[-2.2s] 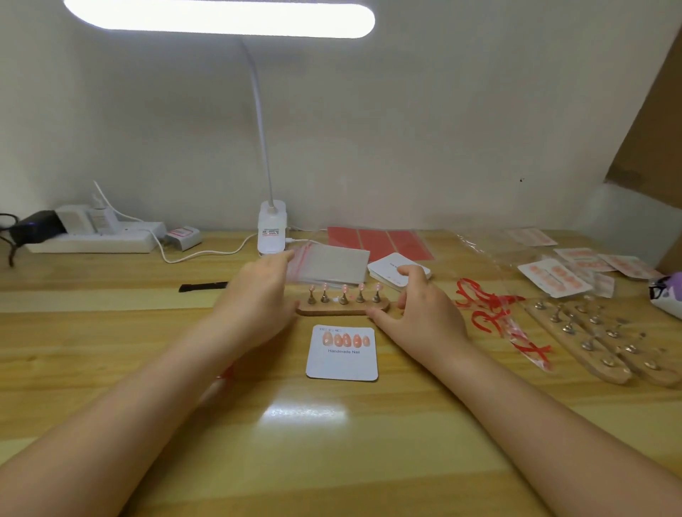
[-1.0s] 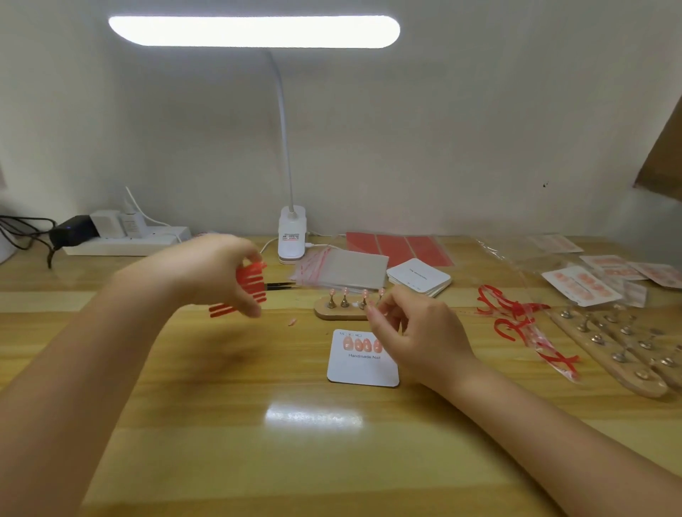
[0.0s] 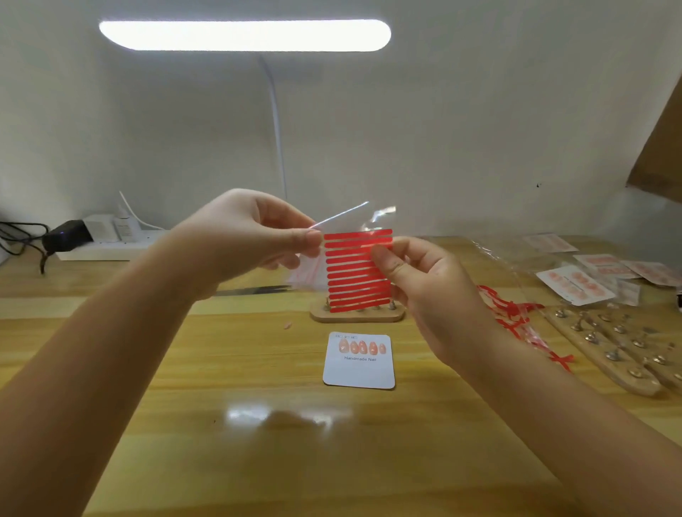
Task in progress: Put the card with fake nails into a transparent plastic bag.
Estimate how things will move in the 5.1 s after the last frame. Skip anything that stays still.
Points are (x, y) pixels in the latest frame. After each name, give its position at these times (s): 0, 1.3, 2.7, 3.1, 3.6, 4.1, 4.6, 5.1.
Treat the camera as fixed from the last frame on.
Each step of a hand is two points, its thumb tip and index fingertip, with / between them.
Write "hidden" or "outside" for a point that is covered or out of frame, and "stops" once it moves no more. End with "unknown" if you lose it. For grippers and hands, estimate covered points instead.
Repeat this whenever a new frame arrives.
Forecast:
white card with fake nails: (359, 360) (359, 360) (359, 360) (359, 360) (358, 359) (360, 359) (353, 347) (336, 277)
sheet of red adhesive strips: (358, 271) (372, 275) (246, 346) stops
single red adhesive strip with peel-off liner: hidden (382, 236) (363, 257) (356, 269) (343, 291) (333, 309) (334, 301) (305, 223)
left hand: (329, 241)/(325, 240) (365, 239)/(359, 228) (363, 247)/(375, 259) (358, 277)/(367, 291) (356, 301)/(351, 310) (352, 312)/(349, 310) (353, 329)/(343, 301) (334, 256)/(315, 225)
right hand: (373, 249)/(361, 251) (383, 242)/(376, 254) (372, 259)/(367, 264) (369, 264)/(360, 261) (365, 394)/(381, 341) (370, 384)/(373, 328) (364, 378)/(365, 311) (360, 302)/(354, 287)

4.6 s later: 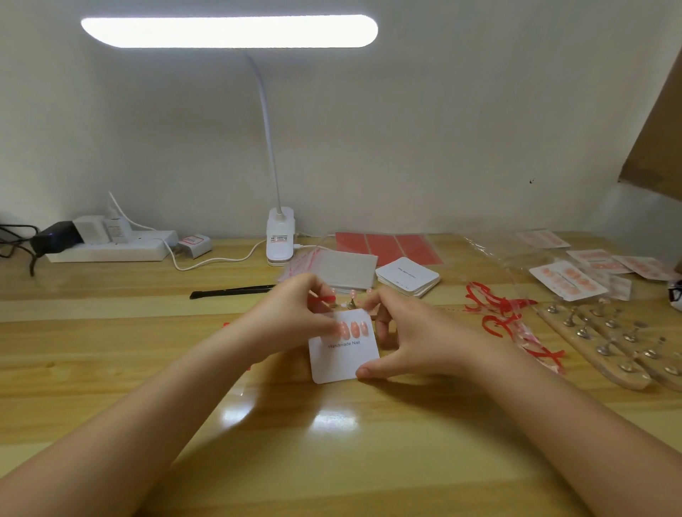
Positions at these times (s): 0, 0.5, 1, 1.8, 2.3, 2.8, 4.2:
white card with fake nails: (344, 345) (324, 275) (340, 239) (342, 217) (339, 216) (340, 216) (349, 205)
single red adhesive strip with peel-off liner: (326, 300) (294, 222) (303, 216) (326, 204) (344, 231) (351, 238) (346, 225)
left hand: (345, 327)/(335, 299) (324, 255)/(304, 224) (339, 215)/(339, 229) (316, 224)/(314, 189) (335, 228)/(344, 232) (342, 233)/(355, 237) (315, 211)/(307, 218)
right hand: (355, 377)/(357, 310) (351, 301)/(344, 285) (369, 245)/(365, 244) (376, 227)/(370, 221) (363, 224)/(360, 217) (370, 228)/(354, 219) (372, 230)/(373, 211)

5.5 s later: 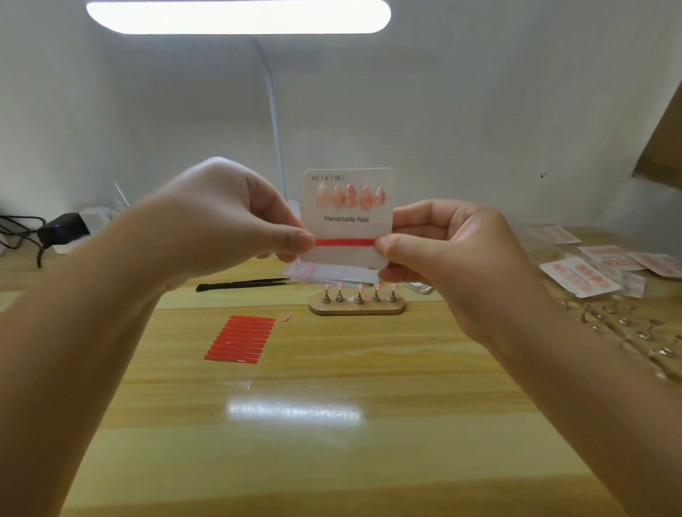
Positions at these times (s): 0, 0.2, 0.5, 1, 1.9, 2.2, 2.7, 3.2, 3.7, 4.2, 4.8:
white card with fake nails: (346, 217) (347, 207) (346, 205) (339, 205) (362, 224) (357, 237) (361, 252) (352, 276) (344, 280) stops
single red adhesive strip with peel-off liner: (345, 242) (342, 239) (339, 233) (336, 230) (355, 252) (360, 259) (357, 269) (359, 297) (350, 303) hidden hidden
left hand: (322, 239)/(305, 247) (316, 248)/(313, 240) (310, 239)/(311, 230) (313, 220)/(303, 225) (389, 243)/(367, 241) (358, 256)/(357, 257) (329, 267)/(342, 263) (350, 293)/(340, 292) (357, 302)/(346, 308) (353, 304)/(343, 311) (355, 302)/(352, 303)
right hand: (372, 244)/(375, 226) (370, 239)/(375, 221) (369, 234)/(374, 218) (364, 234)/(367, 216) (364, 245)/(375, 227) (365, 261)/(367, 245) (381, 274)/(371, 260) (368, 306)/(360, 283) (363, 313)/(347, 286) (360, 311)/(347, 284) (362, 310)/(352, 287)

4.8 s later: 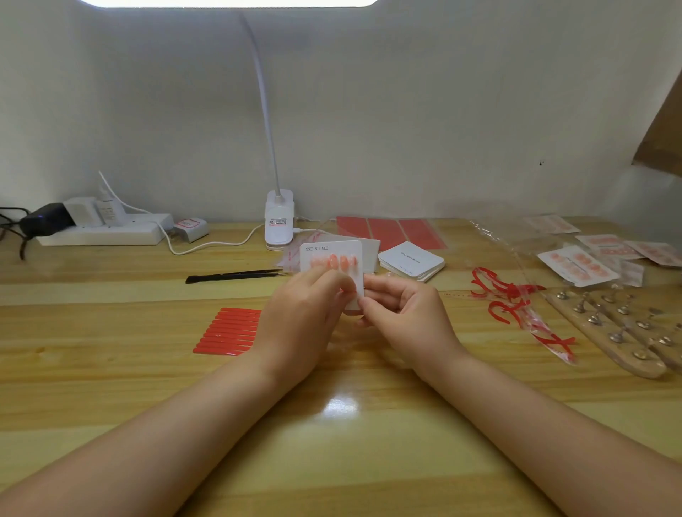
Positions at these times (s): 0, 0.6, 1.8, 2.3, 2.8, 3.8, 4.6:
left hand: (349, 292)/(346, 294) (356, 297)/(346, 304) (351, 295)/(358, 271) (358, 298)/(359, 290) (357, 297)/(353, 296) (351, 294)/(341, 298) (351, 292)/(342, 296)
right hand: (356, 301)/(345, 277) (360, 296)/(353, 275) (358, 296)/(351, 275) (362, 296)/(361, 276) (362, 296)/(357, 275) (355, 302)/(348, 282) (353, 303)/(344, 280)

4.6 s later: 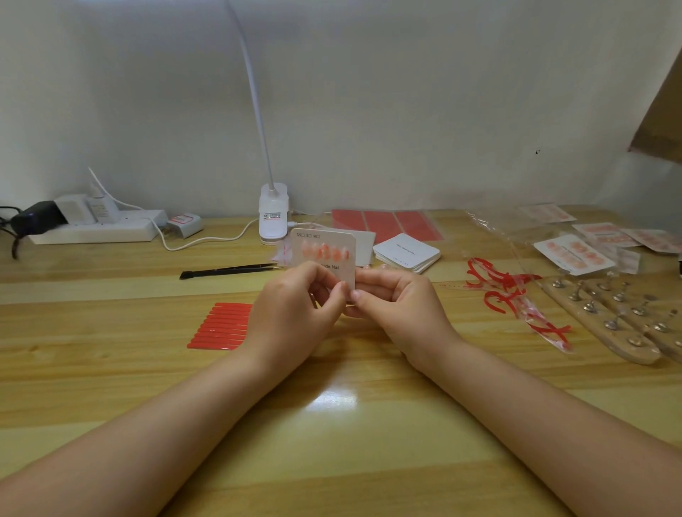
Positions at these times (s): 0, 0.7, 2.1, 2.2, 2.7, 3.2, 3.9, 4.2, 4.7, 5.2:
white card with fake nails: (325, 263) (340, 257) (341, 268) (343, 264) (357, 263) (327, 275) (344, 327) stops
single red adhesive strip with peel-off liner: hidden (325, 272) (473, 330) (508, 324) stops
left hand: (345, 284)/(336, 289) (317, 270)/(316, 278) (489, 293)/(469, 319) (488, 281)/(476, 300) (356, 237)/(348, 180) (308, 311)/(314, 230) (339, 293)/(325, 279) (319, 300)/(300, 231) (319, 288)/(306, 237) (319, 292)/(327, 236)
right hand: (347, 295)/(338, 272) (361, 286)/(357, 263) (384, 315)/(374, 334) (387, 314)/(371, 309) (364, 294)/(355, 279) (361, 280)/(351, 280) (375, 286)/(388, 274) (375, 288)/(391, 268) (376, 281)/(376, 270) (384, 275)/(381, 280)

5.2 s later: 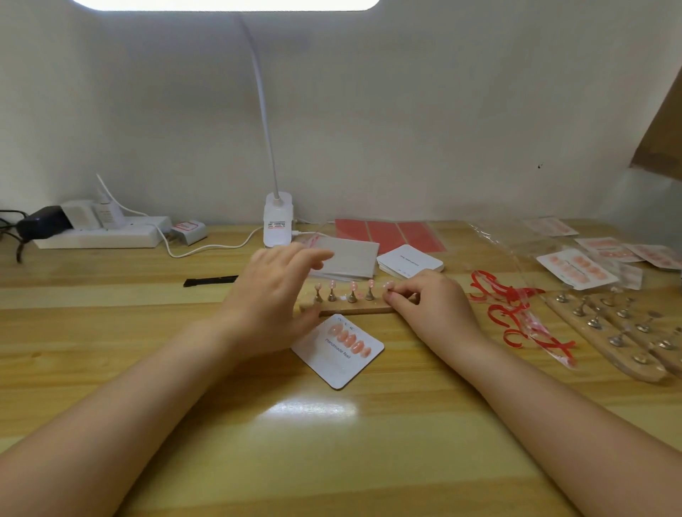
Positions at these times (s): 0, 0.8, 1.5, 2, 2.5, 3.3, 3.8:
white card with fake nails: (338, 350) (360, 347) stops
small pink fake nail: (389, 286) (387, 278) (360, 291) (356, 292) (357, 291) (354, 290) hidden
left hand: (323, 302)/(332, 247) (371, 378)/(374, 301) (363, 305)/(358, 283) (366, 303)/(359, 288) (366, 299)/(360, 285) (349, 285)/(347, 291) (348, 286)/(341, 283)
right hand: (388, 287)/(384, 291) (393, 281)/(382, 278) (370, 294)/(359, 291) (364, 300)/(358, 291) (358, 302)/(358, 296) (363, 301)/(357, 295) (387, 278)/(389, 286)

